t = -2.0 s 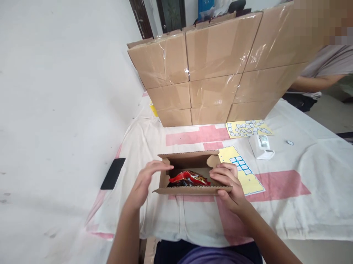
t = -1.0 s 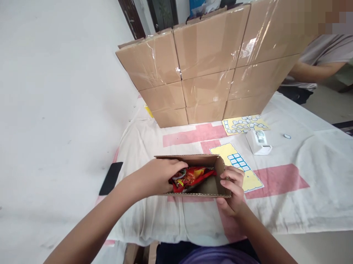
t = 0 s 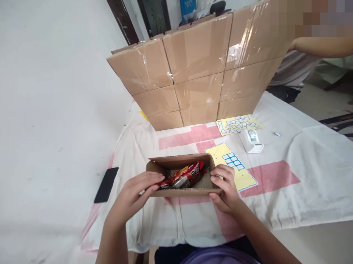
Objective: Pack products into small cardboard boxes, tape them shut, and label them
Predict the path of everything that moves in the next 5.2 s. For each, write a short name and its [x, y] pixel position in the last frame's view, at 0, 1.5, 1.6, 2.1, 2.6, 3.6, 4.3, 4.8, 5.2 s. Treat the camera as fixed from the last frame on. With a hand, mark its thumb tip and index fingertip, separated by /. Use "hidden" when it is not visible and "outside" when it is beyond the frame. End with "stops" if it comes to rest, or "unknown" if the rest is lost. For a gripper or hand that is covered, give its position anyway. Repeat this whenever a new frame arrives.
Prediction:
small cardboard box: [182, 177] [184, 175] [185, 175] [184, 175] [185, 175] [181, 175] [172, 181] [176, 184] [175, 185]
strip of clear tape: hidden hidden hidden hidden hidden [198, 174] [182, 175] [174, 164] [175, 171]
left hand: [151, 188]/[159, 180] [179, 189]/[175, 171] [180, 189]/[175, 171] [179, 188]/[174, 172] [179, 188]/[173, 172] [180, 189]/[175, 172] [174, 186]/[172, 170] [161, 168]/[163, 173] [168, 177]/[167, 182]
right hand: [212, 191]/[210, 178] [254, 140]/[259, 144] [252, 142]/[258, 144] [255, 140]/[257, 140] [254, 145]/[256, 146] [199, 177]/[201, 183] [179, 176]/[180, 180] [180, 180]/[175, 160] [180, 183]/[175, 163]

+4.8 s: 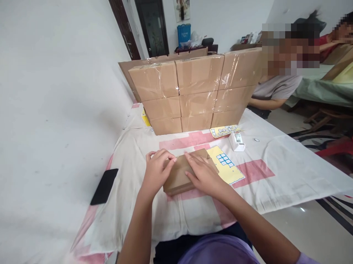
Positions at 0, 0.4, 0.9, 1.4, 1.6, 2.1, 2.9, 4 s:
strip of clear tape: [180, 159] [181, 166] [186, 164] stops
left hand: [174, 158]/[174, 163] [181, 164]/[179, 170] [188, 162]/[184, 166] [188, 163]/[184, 167] [188, 163]/[184, 166] [190, 168]/[184, 165] [190, 163]/[181, 158] [173, 166]/[173, 159]
right hand: [187, 171]/[182, 155] [187, 173]/[181, 158] [191, 177]/[184, 158] [191, 178]/[184, 159] [191, 177]/[184, 159] [191, 178]/[183, 158] [192, 178]/[184, 156] [242, 132]/[237, 131]

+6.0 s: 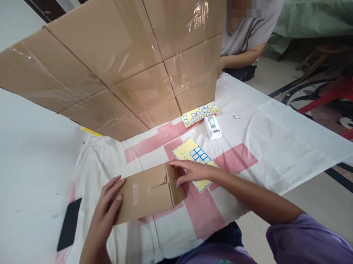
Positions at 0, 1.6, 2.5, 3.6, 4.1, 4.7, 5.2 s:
small cardboard box: [149, 193] hidden [232, 74] stops
small cardboard box: hidden hidden hidden [51, 146] [79, 169] [137, 217] [130, 225]
yellow snack box: [92, 132] [92, 132] [92, 132] [92, 132] [92, 132] [92, 132] [77, 182]
left hand: [120, 196]/[124, 182] [263, 121]/[259, 114] [139, 182]/[141, 174] [54, 162]/[57, 158] unknown

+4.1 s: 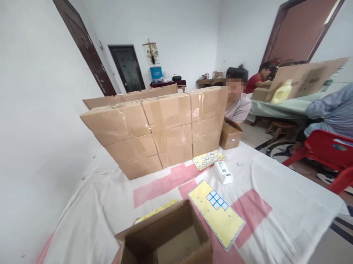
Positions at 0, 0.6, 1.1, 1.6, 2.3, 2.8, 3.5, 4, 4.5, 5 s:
small cardboard box: [101, 206] outside outside outside outside outside outside [174, 263] outside outside
yellow snack box: [157, 210] [157, 210] [78, 256] [179, 254] [185, 259] outside hidden hidden hidden hidden

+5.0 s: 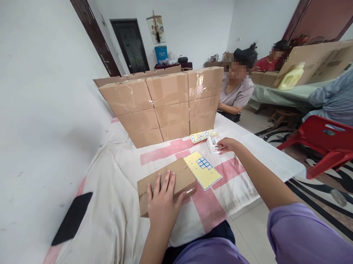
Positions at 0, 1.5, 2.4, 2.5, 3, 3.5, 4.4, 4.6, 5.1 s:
right hand: [214, 142]/[214, 144] [216, 148]/[219, 148] [221, 150]/[225, 147] [221, 150]/[224, 147] [219, 146]/[225, 146] [220, 148]/[226, 148] [219, 152]/[224, 150] stops

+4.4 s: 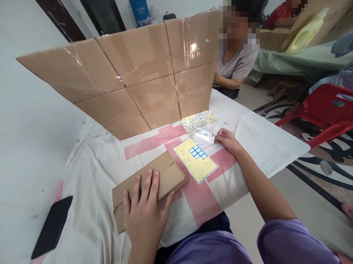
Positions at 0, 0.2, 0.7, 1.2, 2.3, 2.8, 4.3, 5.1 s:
small cardboard box: [149, 189] [148, 189] [148, 193] [147, 191] [148, 190] [149, 189] [142, 191] [137, 197]
strip of clear tape: hidden hidden hidden hidden hidden hidden [150, 185] [135, 193]
left hand: [166, 191]/[156, 171] [167, 191]/[156, 170] [168, 190]/[156, 171] [165, 190]/[156, 171] [166, 190]/[156, 172] [166, 189]/[156, 170] [159, 191]/[155, 177] [126, 191]/[135, 198]
right hand: [215, 138]/[221, 135] [215, 138]/[220, 135] [215, 140]/[222, 136] [218, 137]/[227, 136] [214, 137]/[223, 136] [214, 136]/[223, 136] [151, 186]/[160, 182] [148, 175]/[142, 168]

